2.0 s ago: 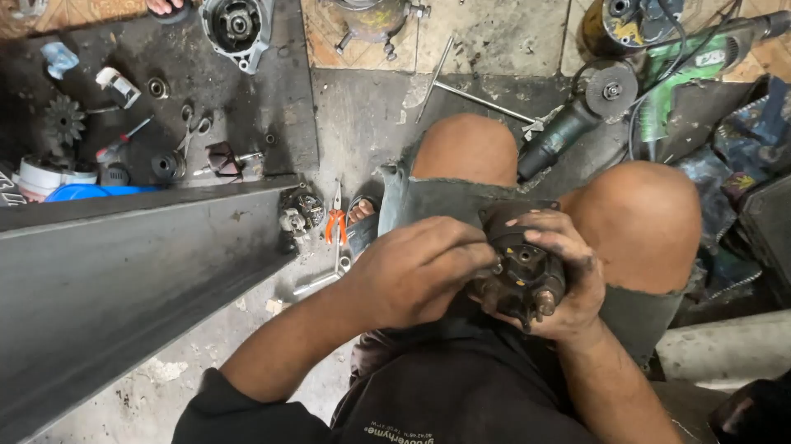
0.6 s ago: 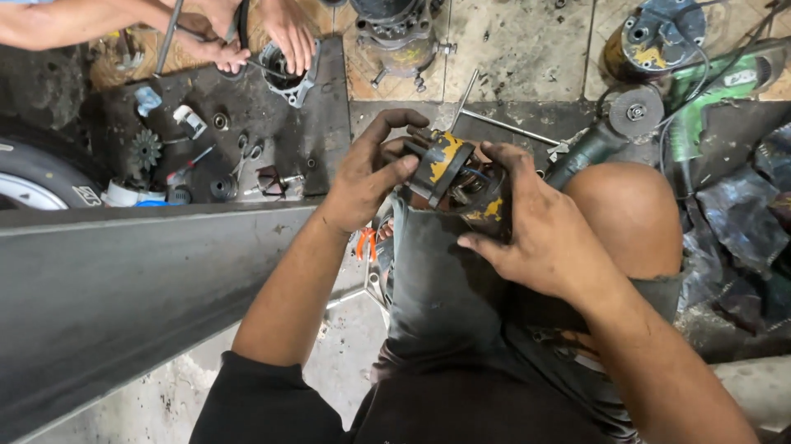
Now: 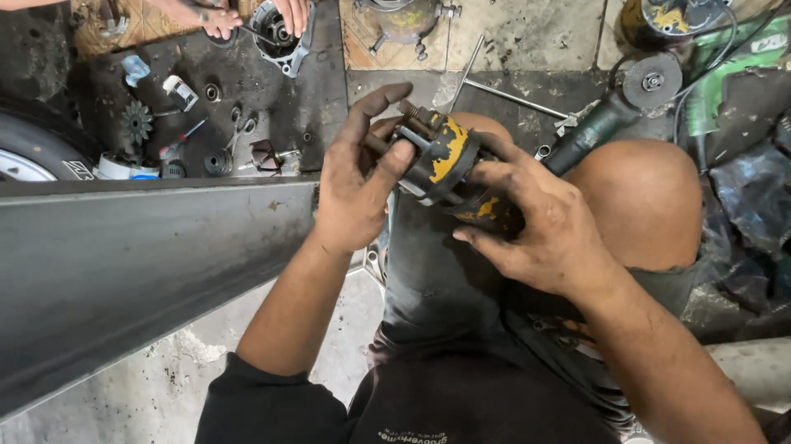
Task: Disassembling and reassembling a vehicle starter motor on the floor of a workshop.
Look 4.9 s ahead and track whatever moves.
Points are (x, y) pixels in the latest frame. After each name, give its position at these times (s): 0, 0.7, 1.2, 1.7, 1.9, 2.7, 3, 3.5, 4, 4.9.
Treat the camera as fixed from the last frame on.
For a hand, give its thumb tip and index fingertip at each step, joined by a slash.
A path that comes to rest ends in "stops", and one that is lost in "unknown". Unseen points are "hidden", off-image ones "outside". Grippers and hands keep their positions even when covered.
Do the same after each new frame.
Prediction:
black and yellow starter solenoid: (452, 173) (432, 202) (446, 185) (455, 187) (453, 187) (455, 184) (462, 183) (479, 178) (467, 207) (458, 215)
left hand: (409, 151)/(403, 90) (385, 186)/(375, 139) (402, 159)/(393, 116) (403, 155)/(400, 130) (397, 154)/(394, 132) (396, 151)/(411, 117) (411, 151)/(422, 114) (418, 137)/(423, 112) (455, 268)/(412, 143) (448, 273)/(412, 152)
right hand: (470, 240)/(474, 173) (445, 251)/(465, 214) (445, 240)/(471, 191) (459, 206)/(495, 173) (454, 205)/(487, 177) (485, 208)/(482, 188) (489, 203)/(494, 180) (482, 206)/(534, 160) (445, 256)/(504, 173) (454, 267)/(502, 183)

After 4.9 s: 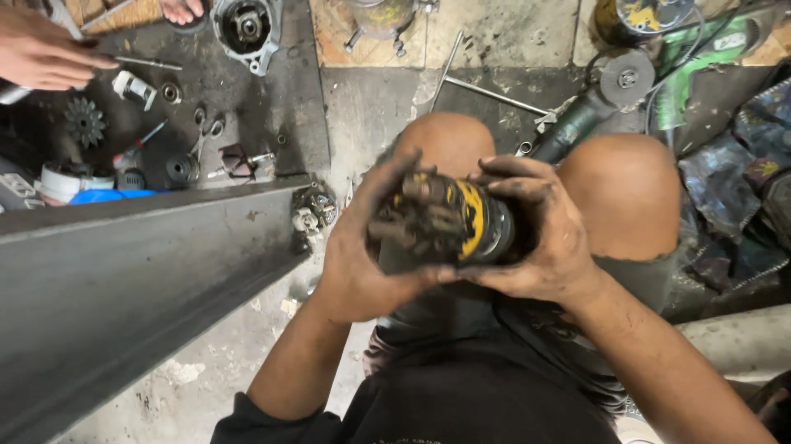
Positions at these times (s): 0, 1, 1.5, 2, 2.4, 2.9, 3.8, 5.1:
black and yellow starter solenoid: (457, 220) (468, 253) (500, 261) (451, 195) (456, 182) (457, 179) (467, 170) (441, 243)
left hand: (452, 280)/(409, 158) (464, 302)/(453, 211) (495, 312)/(470, 236) (458, 221)/(444, 191) (467, 219)/(454, 169) (454, 211)/(440, 166) (445, 182)/(448, 147) (468, 298)/(422, 199)
right hand: (453, 271)/(500, 184) (462, 265)/(493, 204) (522, 275)/(490, 216) (440, 258)/(472, 174) (444, 253)/(474, 172) (453, 252)/(486, 165) (455, 236)/(472, 191) (451, 239)/(451, 187)

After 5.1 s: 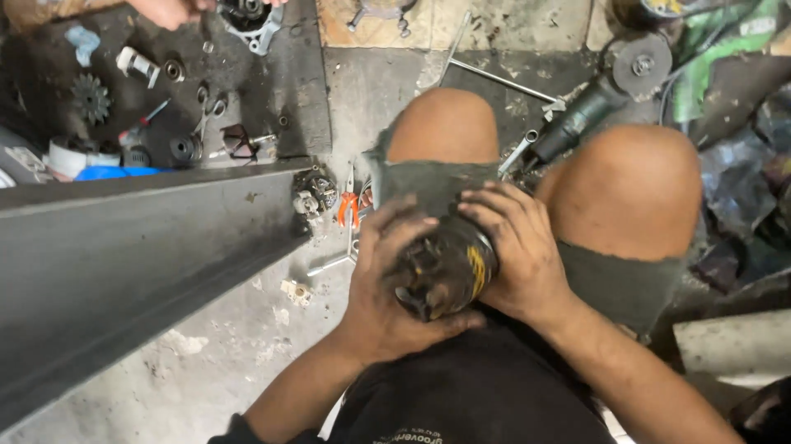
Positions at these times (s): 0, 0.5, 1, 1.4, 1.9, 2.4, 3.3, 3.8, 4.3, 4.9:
black and yellow starter solenoid: (450, 265) (446, 252) (490, 252) (498, 269) (495, 268) (503, 263) (460, 146) (470, 147) (477, 139) (486, 143)
left hand: (477, 324)/(433, 223) (458, 308)/(424, 218) (512, 289)/(474, 220) (528, 313)/(486, 238) (515, 314)/(481, 244) (526, 301)/(501, 231) (410, 116)/(410, 100) (412, 82)/(427, 106) (406, 55)/(424, 98) (422, 76)/(429, 68)
right hand: (459, 257)/(463, 207) (463, 253)/(466, 205) (479, 261)/(479, 200) (486, 279)/(471, 214) (474, 275)/(468, 212) (484, 293)/(472, 210) (451, 196)/(467, 163) (462, 175)/(457, 177) (466, 149)/(447, 141) (474, 146)/(456, 147)

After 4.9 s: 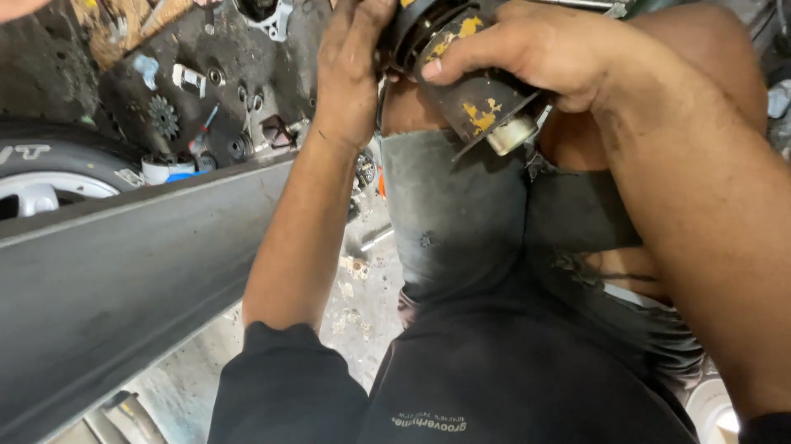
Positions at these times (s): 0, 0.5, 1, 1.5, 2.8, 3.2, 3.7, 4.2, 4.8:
black and yellow starter solenoid: (467, 64) (448, 66) (444, 76) (441, 142) (490, 272) (481, 297) (485, 250) (565, 167) (447, 178)
left hand: (375, 4)/outside (364, 18)/outside (380, 53)/(393, 15) (422, 189)/(387, 80) outside/(385, 289) outside/(416, 248) (435, 362)/(440, 205) (554, 230)/(531, 139) (388, 224)/(359, 192)
right hand: (446, 68)/(435, 78) (439, 94)/(468, 78) (441, 109)/(465, 89) (454, 207)/(470, 109) (691, 239)/(538, 128) (709, 179)/(566, 125) (598, 192)/(581, 91) (512, 207)/(630, 82) (418, 219)/(446, 120)

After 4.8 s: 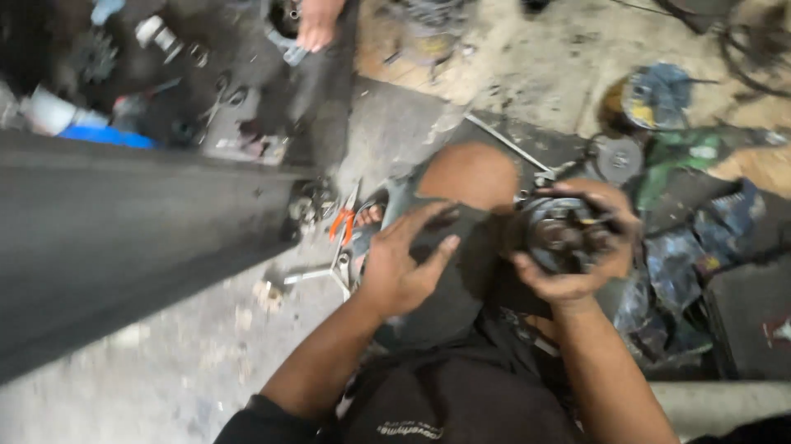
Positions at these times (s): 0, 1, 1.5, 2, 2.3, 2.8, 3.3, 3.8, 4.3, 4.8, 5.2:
black and yellow starter solenoid: (566, 232) (460, 213) (475, 203) (488, 205) (490, 201) (495, 203) (498, 204) (498, 196) (504, 199) (510, 203) (567, 257)
left hand: (461, 241)/(454, 206) (442, 257)/(443, 169) (456, 229)/(446, 164) (486, 245)/(473, 173) (485, 240)/(477, 170) (483, 236)/(472, 164) (487, 235)/(474, 163) (502, 231)/(483, 161) (505, 225)/(484, 148) (518, 247)/(514, 149) (586, 299)/(580, 227)
right hand: (517, 250)/(590, 195) (471, 247)/(491, 176) (475, 237)/(496, 175) (468, 236)/(501, 173) (467, 233)/(511, 178) (506, 219)/(511, 179) (499, 231)/(513, 180) (482, 235)/(518, 171) (485, 239)/(520, 171) (482, 236)/(519, 166) (543, 261)/(563, 183)

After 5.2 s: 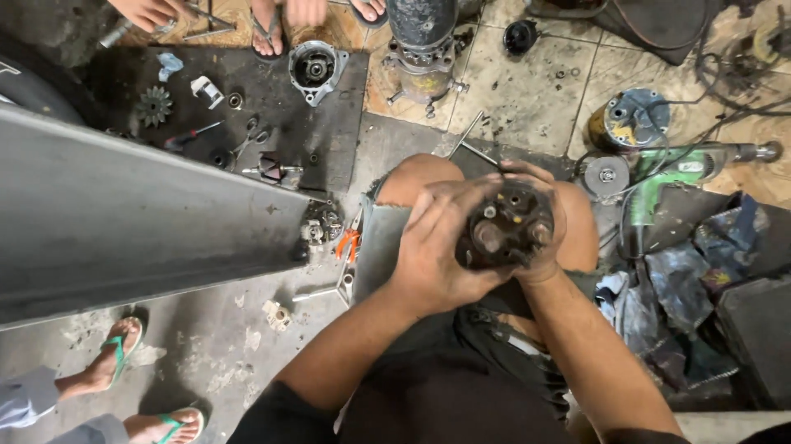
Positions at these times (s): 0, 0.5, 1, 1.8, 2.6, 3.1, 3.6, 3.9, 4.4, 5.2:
black and yellow starter solenoid: (509, 226) (500, 211) (467, 216) (458, 112) (425, 202) (407, 199) (417, 172) (413, 153) (406, 135) (429, 138)
left hand: (526, 254)/(499, 184) (512, 289)/(463, 191) (501, 290)/(428, 175) (494, 176)/(393, 76) (458, 231)/(386, 177) (444, 213)/(389, 157) (449, 210)/(406, 134) (425, 201)/(391, 116) (386, 119)/(388, 96) (421, 140)/(406, 100)
right hand: (496, 239)/(504, 177) (544, 221)/(487, 121) (502, 246)/(457, 115) (434, 58)/(442, 4) (425, 202)/(428, 194) (401, 223)/(410, 165) (410, 245)/(452, 151) (406, 211)/(434, 105) (403, 197)/(416, 100) (410, 186)/(456, 93)

